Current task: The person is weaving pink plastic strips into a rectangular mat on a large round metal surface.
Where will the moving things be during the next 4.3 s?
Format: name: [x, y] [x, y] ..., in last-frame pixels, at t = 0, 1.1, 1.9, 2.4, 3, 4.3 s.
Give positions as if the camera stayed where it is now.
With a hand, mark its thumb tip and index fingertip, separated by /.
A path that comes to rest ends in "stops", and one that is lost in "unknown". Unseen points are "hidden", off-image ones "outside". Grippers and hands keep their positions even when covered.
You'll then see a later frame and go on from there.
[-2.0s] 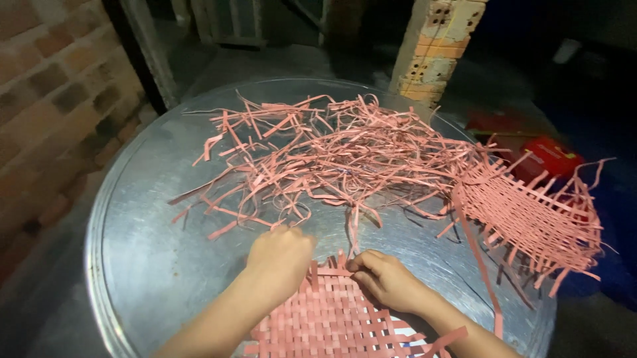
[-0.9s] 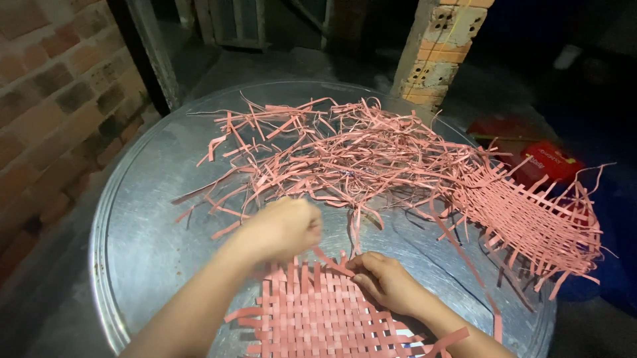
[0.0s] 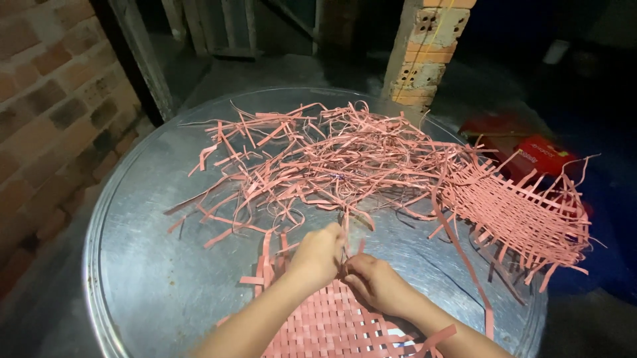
left hand: [339, 244]/[340, 247] [334, 257]/[337, 261] [331, 255]/[339, 243] [328, 261]/[344, 255] [344, 282]/[340, 290] [310, 292]/[331, 274]

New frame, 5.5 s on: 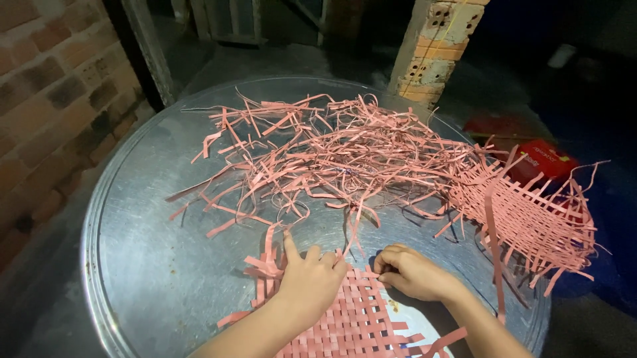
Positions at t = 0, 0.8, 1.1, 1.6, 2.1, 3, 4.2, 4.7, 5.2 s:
pink woven plastic mat: [330, 313] [327, 316] [326, 319] [326, 321] [325, 321] stops
left hand: [319, 288]/[335, 271] [325, 282]/[337, 263] [317, 277]/[320, 264] [353, 284]/[349, 279] [326, 308]/[322, 307] [321, 280]/[324, 277] [318, 263]/[333, 267] [326, 276]/[326, 272] [330, 278]/[330, 282]
right hand: [383, 276]/[383, 276] [345, 272]/[349, 272] [336, 277]/[342, 271] [345, 281]/[338, 274] [342, 277]/[338, 270] [338, 274]/[341, 273] [337, 274]/[341, 271] [339, 273]/[340, 271] [345, 278]/[336, 271]

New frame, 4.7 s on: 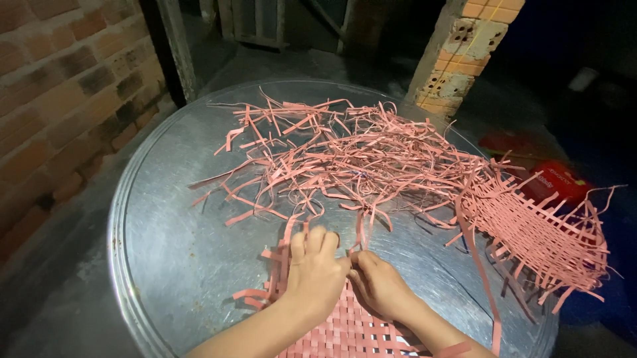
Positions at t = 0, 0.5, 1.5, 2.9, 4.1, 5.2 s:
left hand: [339, 272]/[339, 268] [343, 274]/[343, 278] [306, 270]/[325, 259] [309, 255]/[314, 255] [324, 280]/[331, 273] [327, 298]/[339, 270]
right hand: [351, 271]/[351, 270] [356, 276]/[347, 269] [350, 273]/[347, 269] [350, 271]/[347, 268] [352, 272]/[344, 265] [365, 309]/[377, 282]

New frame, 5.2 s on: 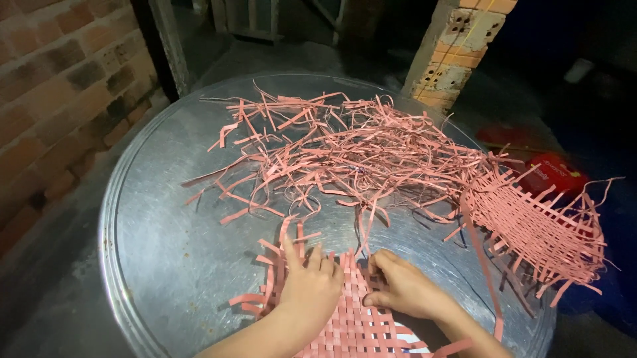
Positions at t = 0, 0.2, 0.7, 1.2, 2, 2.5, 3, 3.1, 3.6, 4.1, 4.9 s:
pink woven plastic mat: [333, 311] [333, 310] [334, 310] [334, 310] [333, 310] [333, 309] [333, 309] [333, 310] [332, 311] [317, 313] [315, 314]
left hand: [326, 295]/[338, 267] [325, 290]/[332, 272] [322, 294]/[331, 273] [325, 291]/[334, 271] [324, 291]/[334, 270] [325, 287]/[336, 271] [323, 294]/[336, 271] [325, 290]/[337, 270] [329, 275]/[333, 264] [303, 266]/[308, 270] [306, 209]/[334, 240]
right hand: [364, 306]/[376, 279] [369, 303]/[381, 279] [369, 303]/[382, 279] [361, 305]/[378, 279] [388, 280]/[389, 281] [381, 271]/[389, 282] [377, 275]/[387, 282] [373, 275]/[377, 271] [350, 267]/[342, 267] [335, 273]/[337, 270] [336, 269]/[343, 273]

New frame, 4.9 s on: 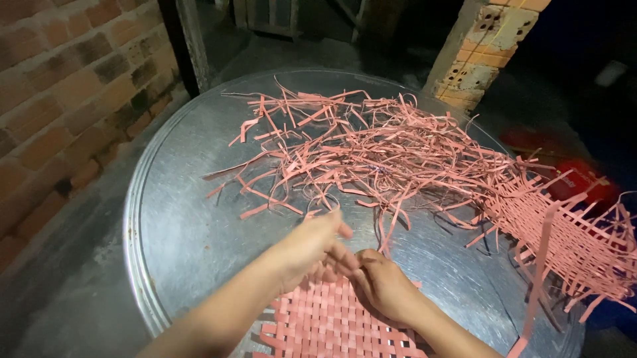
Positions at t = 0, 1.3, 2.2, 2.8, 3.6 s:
left hand: [328, 208]/[354, 241] [324, 266]/[342, 271] [314, 273]/[333, 275] [312, 270]/[325, 272] [316, 286]/[331, 276]
right hand: [353, 270]/[359, 275] [355, 269]/[350, 274] [359, 272]/[350, 269] [354, 272]/[349, 270] [361, 281]/[362, 275]

